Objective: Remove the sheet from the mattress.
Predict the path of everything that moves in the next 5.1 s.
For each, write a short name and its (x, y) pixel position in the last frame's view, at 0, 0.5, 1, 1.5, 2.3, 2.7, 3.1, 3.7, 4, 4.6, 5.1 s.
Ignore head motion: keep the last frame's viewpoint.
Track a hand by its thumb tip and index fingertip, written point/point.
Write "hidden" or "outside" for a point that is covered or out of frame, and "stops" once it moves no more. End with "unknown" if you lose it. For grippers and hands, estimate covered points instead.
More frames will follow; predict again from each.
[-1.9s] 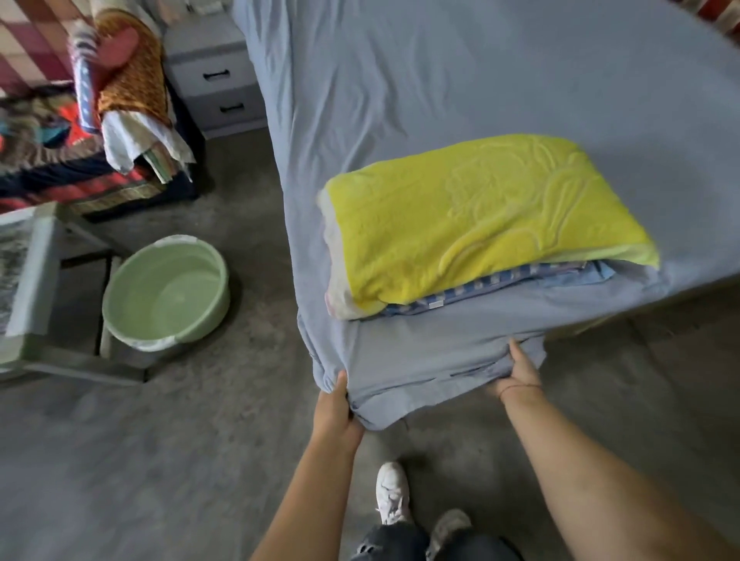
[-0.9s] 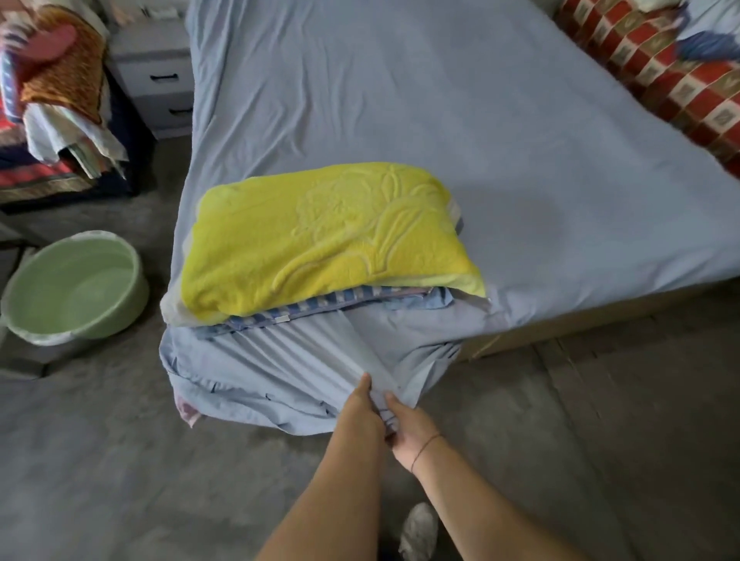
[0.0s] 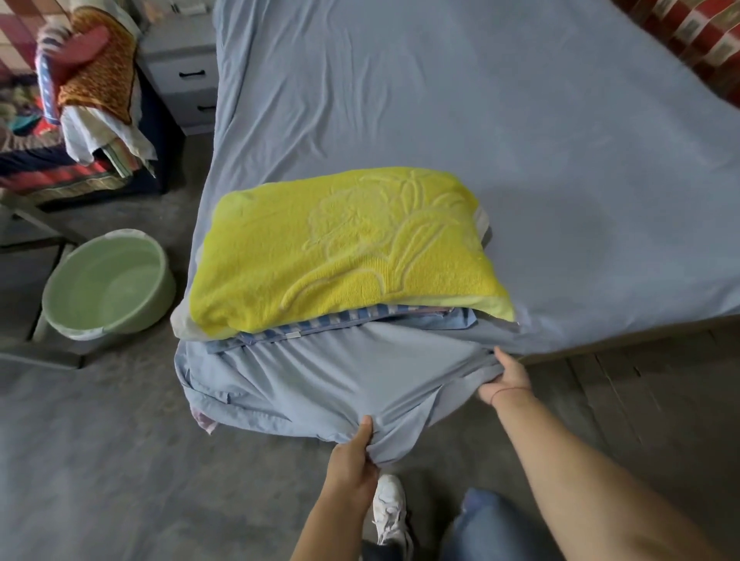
light blue-gray bed sheet: (451, 127) (498, 128) (542, 140) (539, 135) (671, 133) (693, 123) (703, 111) outside outside outside outside
left hand: (371, 418)/(383, 419) (357, 421)/(373, 419) (488, 391)/(489, 387) (475, 404)/(475, 402) outside outside (724, 335)/outside outside outside outside outside
right hand: (490, 343)/(480, 340) (517, 367)/(498, 362) (552, 360)/(537, 365) (690, 330)/(685, 326) outside outside outside outside outside outside outside

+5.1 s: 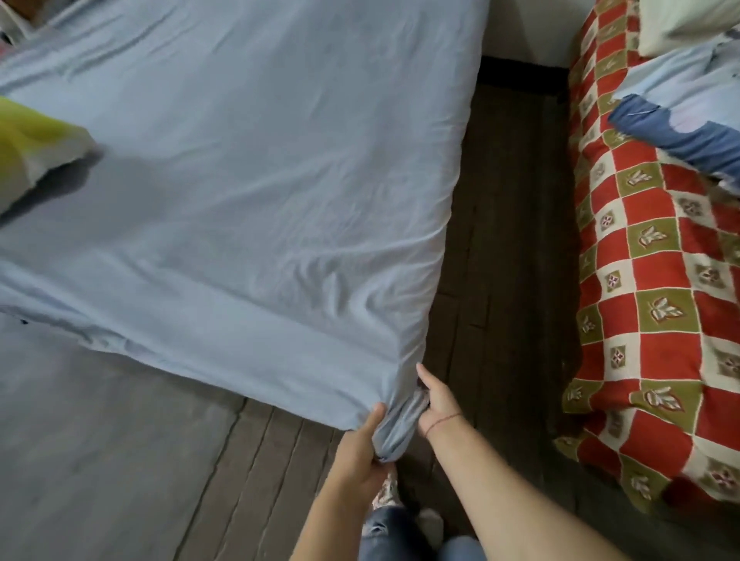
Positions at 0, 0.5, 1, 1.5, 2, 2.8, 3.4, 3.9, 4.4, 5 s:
light blue-gray bed sheet: (243, 150) (273, 143) (330, 129) (317, 146) (341, 117) (342, 78) (333, 76) (370, 43) (359, 53) (377, 36)
left hand: (385, 405)/(399, 409) (363, 412)/(379, 419) (437, 372)/(436, 376) (416, 411)/(423, 407) (451, 342)/(452, 346) (458, 274)/(459, 279) (450, 279)/(444, 287) (487, 155)/(486, 170) (485, 182)/(482, 185) (478, 142)/(479, 149)
right hand: (412, 363)/(390, 378) (412, 351)/(398, 352) (436, 367)/(423, 387) (458, 273)/(451, 284) (458, 277)/(451, 283) (458, 226)/(454, 247) (456, 168)/(453, 178) (515, 147)/(497, 178) (465, 119)/(462, 135) (486, 50)/(478, 65)

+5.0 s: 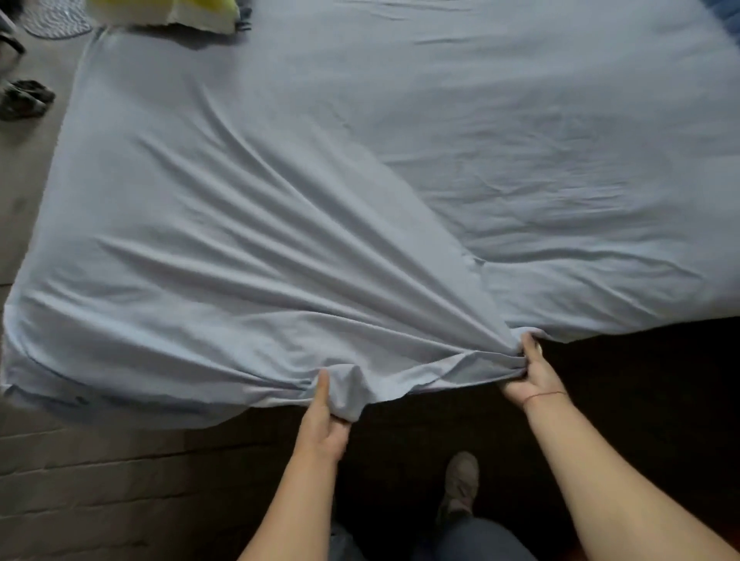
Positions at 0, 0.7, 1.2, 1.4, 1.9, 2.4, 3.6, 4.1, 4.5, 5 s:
light blue-gray bed sheet: (393, 162) (438, 155) (463, 150) (504, 154) (591, 140) (595, 143) outside outside outside outside
left hand: (327, 370)/(344, 376) (454, 350)/(452, 348) (427, 363)/(418, 367) (455, 359)/(456, 369) (735, 310)/outside (671, 315)/(667, 317) outside outside outside outside
right hand: (519, 322)/(528, 325) (510, 322)/(493, 330) (711, 307)/(690, 317) outside/(733, 300) outside/(738, 313) outside outside outside outside outside

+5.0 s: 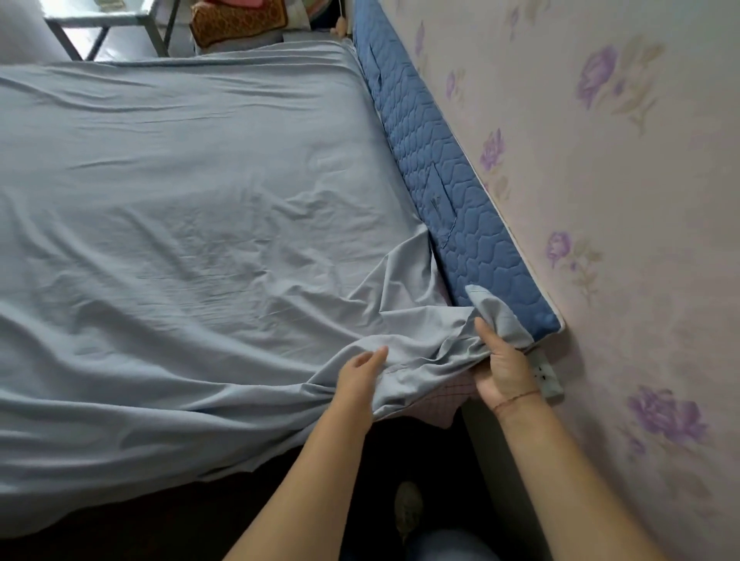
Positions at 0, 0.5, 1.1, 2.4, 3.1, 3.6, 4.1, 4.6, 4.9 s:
light blue-gray bed sheet: (168, 254) (209, 239) (106, 223) (81, 238) outside outside outside outside outside
left hand: (388, 346)/(388, 354) (523, 314)/(524, 318) (427, 304)/(425, 290) (303, 268)/(303, 275) outside outside outside outside outside
right hand: (467, 312)/(464, 309) (534, 319)/(506, 306) (433, 264)/(416, 295) (362, 262)/(370, 273) (144, 212)/(156, 225) outside outside outside outside

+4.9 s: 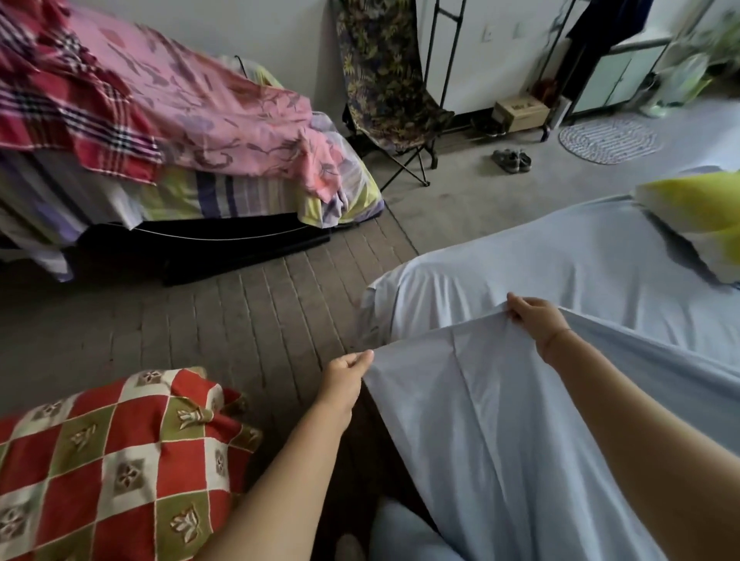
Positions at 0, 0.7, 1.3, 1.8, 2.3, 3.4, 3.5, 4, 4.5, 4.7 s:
light blue-gray bed sheet: (543, 382) (437, 268) (433, 245) (459, 229) (638, 433) stops
left hand: (372, 354)/(376, 356) (329, 262)/(332, 267) (307, 258)/(309, 265) (314, 254)/(317, 258) (369, 195)/(371, 199) (529, 166)/(523, 173) (547, 173)/(542, 178) (627, 214)/(620, 218) (696, 280)/(686, 282) (698, 303)/(689, 307)
right hand: (507, 295)/(505, 313) (417, 227)/(417, 239) (384, 226)/(380, 234) (395, 231)/(382, 237) (450, 216)/(438, 221) (530, 220)/(522, 216) (537, 226)/(529, 221) (595, 253)/(589, 246) (652, 288)/(642, 295) (660, 302)/(650, 307)

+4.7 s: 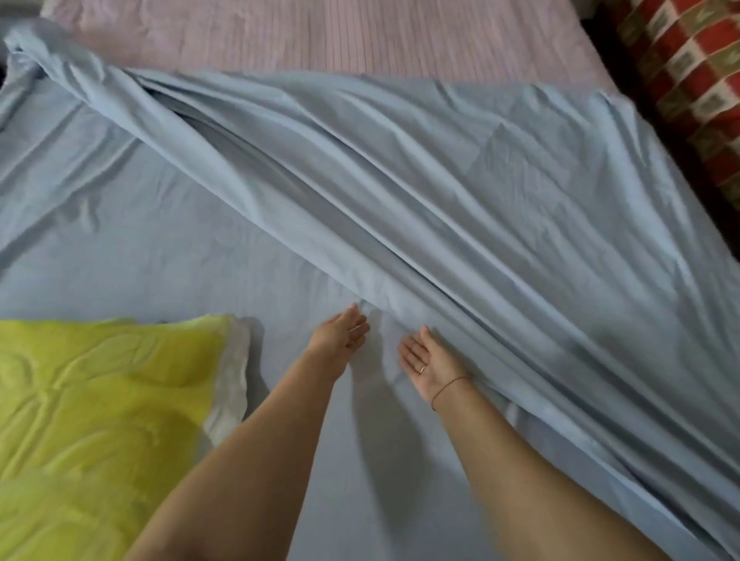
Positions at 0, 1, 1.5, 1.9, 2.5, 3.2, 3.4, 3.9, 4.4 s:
light blue-gray bed sheet: (405, 249) (405, 249) (414, 265) (403, 279) (391, 295) (390, 308) (397, 315) (394, 323) (395, 330)
left hand: (358, 307)/(360, 312) (357, 285)/(360, 289) (346, 322)/(347, 331) (309, 360)/(314, 363) (267, 427)/(271, 435) outside outside outside outside
right hand: (421, 327)/(404, 336) (428, 315)/(424, 321) (385, 383)/(372, 387) (381, 421)/(384, 403) (408, 497)/(396, 482) outside outside outside outside

